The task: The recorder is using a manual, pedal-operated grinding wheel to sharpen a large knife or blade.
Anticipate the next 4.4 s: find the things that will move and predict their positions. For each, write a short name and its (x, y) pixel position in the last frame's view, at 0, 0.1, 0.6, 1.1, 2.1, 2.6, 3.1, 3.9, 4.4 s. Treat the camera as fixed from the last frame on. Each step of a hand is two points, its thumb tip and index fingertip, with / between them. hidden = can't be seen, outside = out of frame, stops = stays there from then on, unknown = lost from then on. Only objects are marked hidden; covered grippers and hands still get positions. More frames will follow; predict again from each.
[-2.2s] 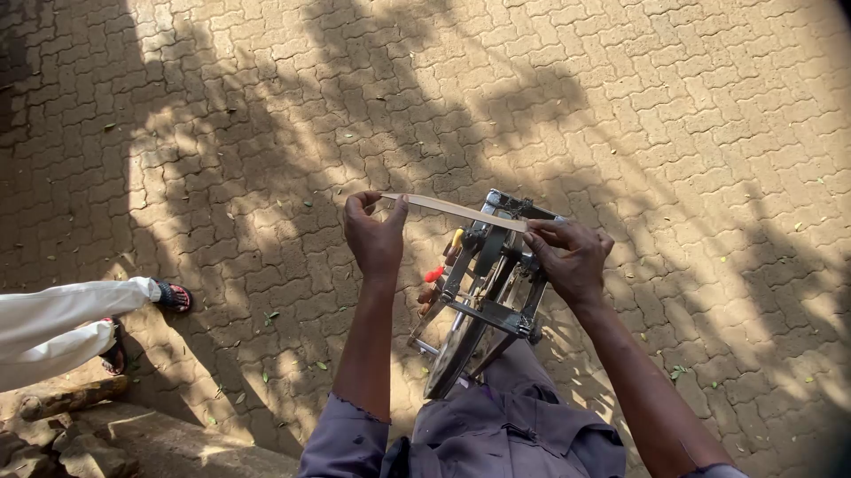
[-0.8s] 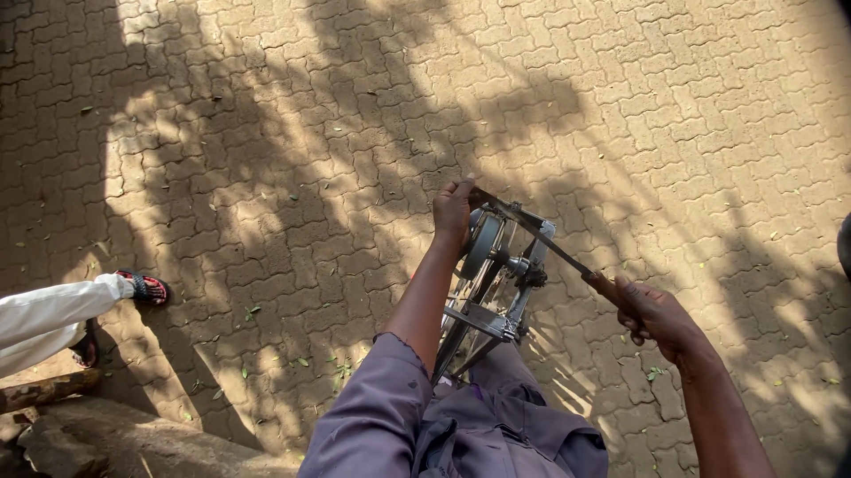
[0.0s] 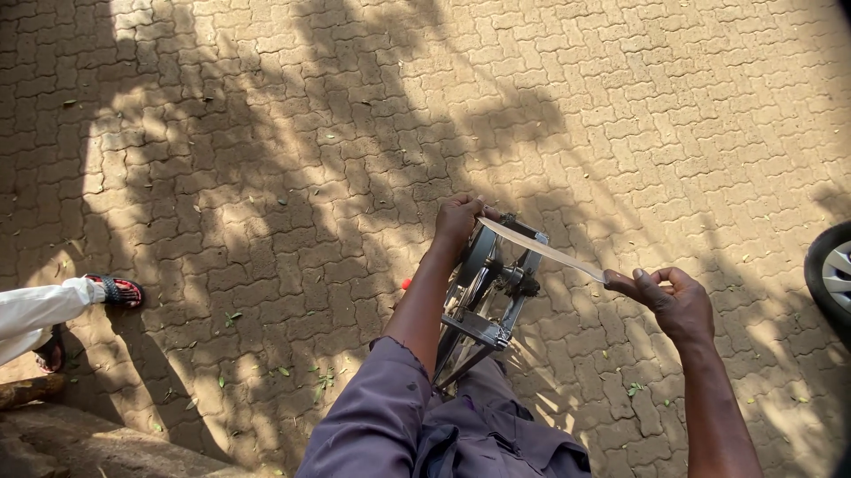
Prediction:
large knife with wooden handle: (574, 264) (576, 263) (591, 273) (581, 285) (589, 267) (602, 270) (589, 264) (579, 271) (569, 278)
left hand: (484, 197)/(483, 211) (482, 194)/(480, 209) (497, 206)/(493, 220) (499, 206)/(500, 220) (490, 193)/(489, 211) (498, 209)/(495, 225) (489, 204)/(487, 220) (460, 174)/(487, 187) (473, 195)/(478, 197)
right hand: (635, 275)/(648, 287) (636, 277)/(648, 288) (656, 280)/(660, 292) (645, 299)/(624, 322) (653, 276)/(662, 284) (670, 275)/(682, 285) (653, 269)/(668, 282) (650, 296)/(605, 317) (626, 310)/(601, 331)

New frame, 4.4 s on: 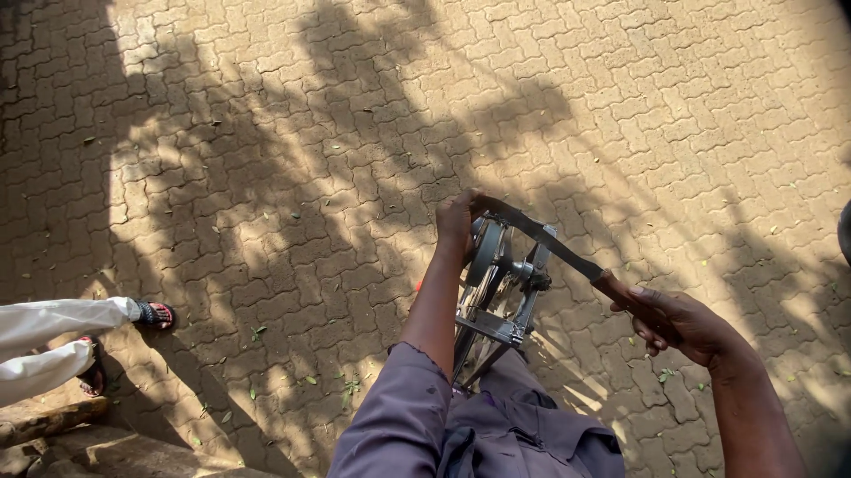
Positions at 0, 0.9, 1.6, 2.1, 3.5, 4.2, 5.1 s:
large knife with wooden handle: (577, 262) (561, 243) (569, 259) (549, 246) (539, 242) (556, 247) (519, 230)
left hand: (472, 186)/(478, 188) (468, 187)/(479, 195) (454, 178)/(473, 195) (471, 190)/(478, 200) (463, 192)/(476, 202) (446, 178)/(467, 197) (460, 190)/(466, 196)
right hand: (638, 289)/(615, 312) (624, 253)/(643, 268) (634, 284)/(599, 311) (610, 257)/(619, 270) (604, 254)/(614, 265) (622, 271)/(598, 301) (576, 242)/(592, 255)

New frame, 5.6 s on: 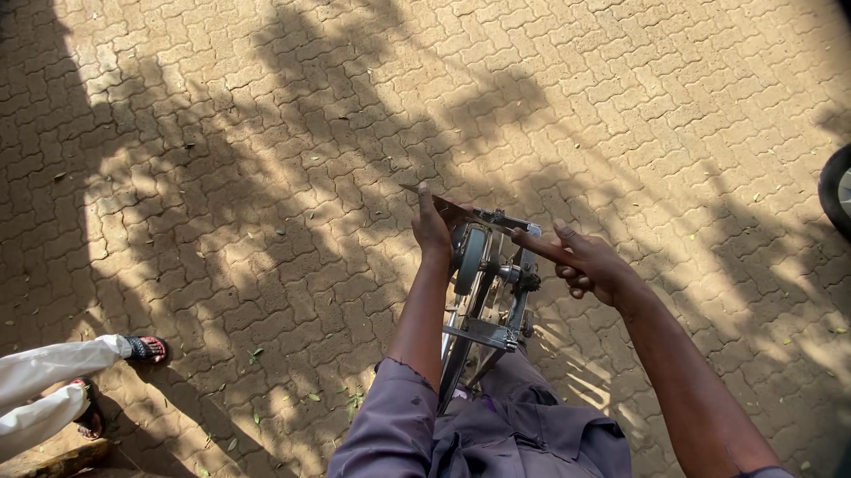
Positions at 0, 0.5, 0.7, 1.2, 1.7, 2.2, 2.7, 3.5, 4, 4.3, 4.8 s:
large knife with wooden handle: (495, 227) (508, 232) (507, 232) (488, 228) (495, 231) (526, 217) (549, 246) (471, 242) (478, 235) stops
left hand: (423, 187)/(445, 203) (430, 185)/(454, 203) (449, 184)/(461, 201) (450, 200)/(466, 207) (436, 194)/(456, 213) (448, 201)/(465, 205) (520, 303)/(527, 269) (379, 231)/(390, 234) (382, 229)/(393, 232) (384, 229)/(394, 235) (377, 228)/(389, 234)
right hand: (561, 223)/(555, 253) (560, 246)/(543, 277) (548, 238)/(549, 268) (544, 232)/(558, 240) (568, 227)/(539, 263) (578, 252)/(544, 269) (546, 274)/(524, 281) (592, 238)/(607, 212) (613, 242)/(626, 203) (615, 241)/(628, 204) (611, 244)/(620, 202)

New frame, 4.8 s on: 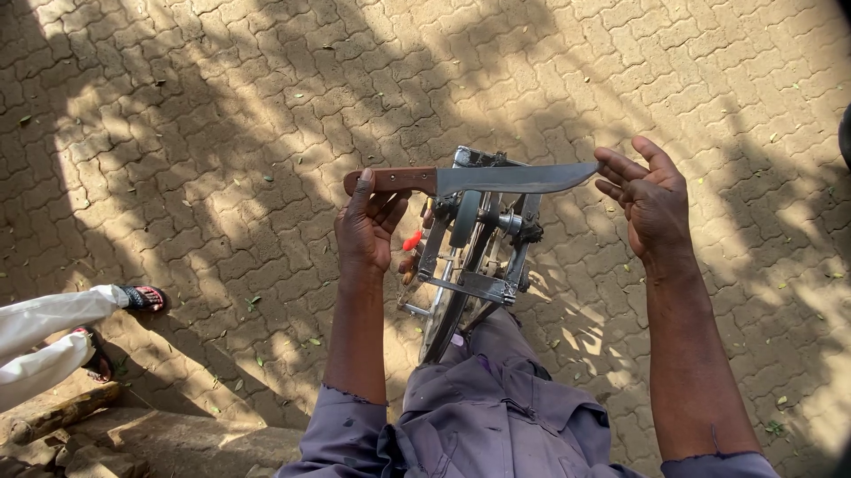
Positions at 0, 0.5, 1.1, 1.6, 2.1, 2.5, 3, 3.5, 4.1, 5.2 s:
large knife with wooden handle: (471, 179) (429, 180) (376, 179) (332, 154) (397, 117) (543, 173) (602, 226) (543, 211) (516, 188) (614, 177)
left hand: (364, 175)/(378, 181) (321, 179)/(336, 181) (258, 169)/(277, 174) (198, 119)/(217, 127) (418, 129)/(402, 105) (476, 240)/(478, 222) (502, 204)/(463, 187) (445, 197)/(424, 191) (389, 187)/(393, 161) (470, 190)/(474, 175)
right hand: (622, 189)/(638, 139) (584, 187)/(592, 134) (536, 192)/(537, 140) (502, 205)/(499, 149) (484, 233)/(469, 183) (556, 245)/(550, 213) (642, 260)/(646, 243) (587, 241)/(589, 219) (571, 204)/(577, 194) (670, 135)/(684, 140)

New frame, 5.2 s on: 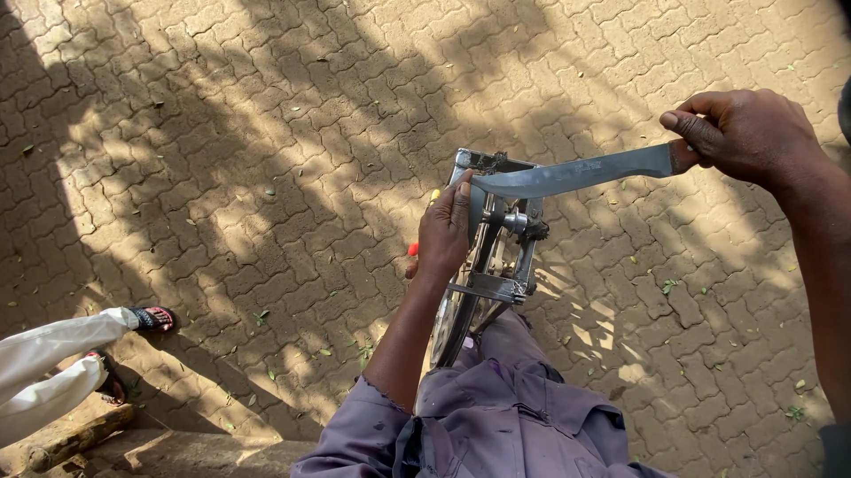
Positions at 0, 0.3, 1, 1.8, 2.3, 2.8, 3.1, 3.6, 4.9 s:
large knife with wooden handle: (612, 167) (596, 170) (505, 182) (480, 146) (503, 184) (476, 181) (472, 179) (451, 181) (333, 288)
left hand: (466, 187)/(470, 172) (453, 180)/(457, 166) (371, 169)/(387, 156) (409, 208)/(391, 182) (479, 232)/(478, 201) (393, 183)/(393, 174) (389, 184)/(390, 182) (366, 185)/(373, 185) (314, 308)/(303, 305)
right hand: (667, 122)/(682, 127) (650, 133)/(660, 140) (559, 164)/(560, 170) (534, 163)/(518, 169) (541, 187)/(537, 178) (623, 178)/(632, 136) (627, 180)/(641, 126) (606, 185)/(615, 129) (520, 294)/(516, 285)

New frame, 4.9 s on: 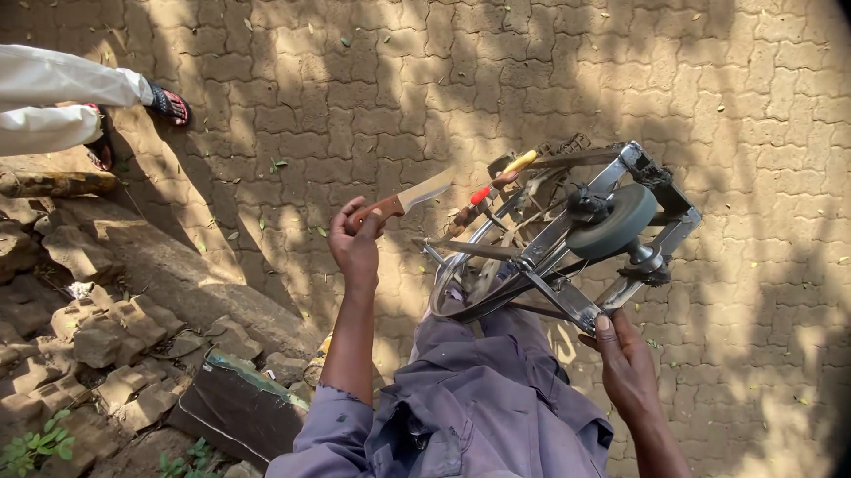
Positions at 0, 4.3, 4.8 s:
large knife with wooden handle: (402, 202) (367, 176) (374, 246)
left hand: (373, 211)/(361, 201) (376, 222)/(360, 225) (340, 269)/(327, 269)

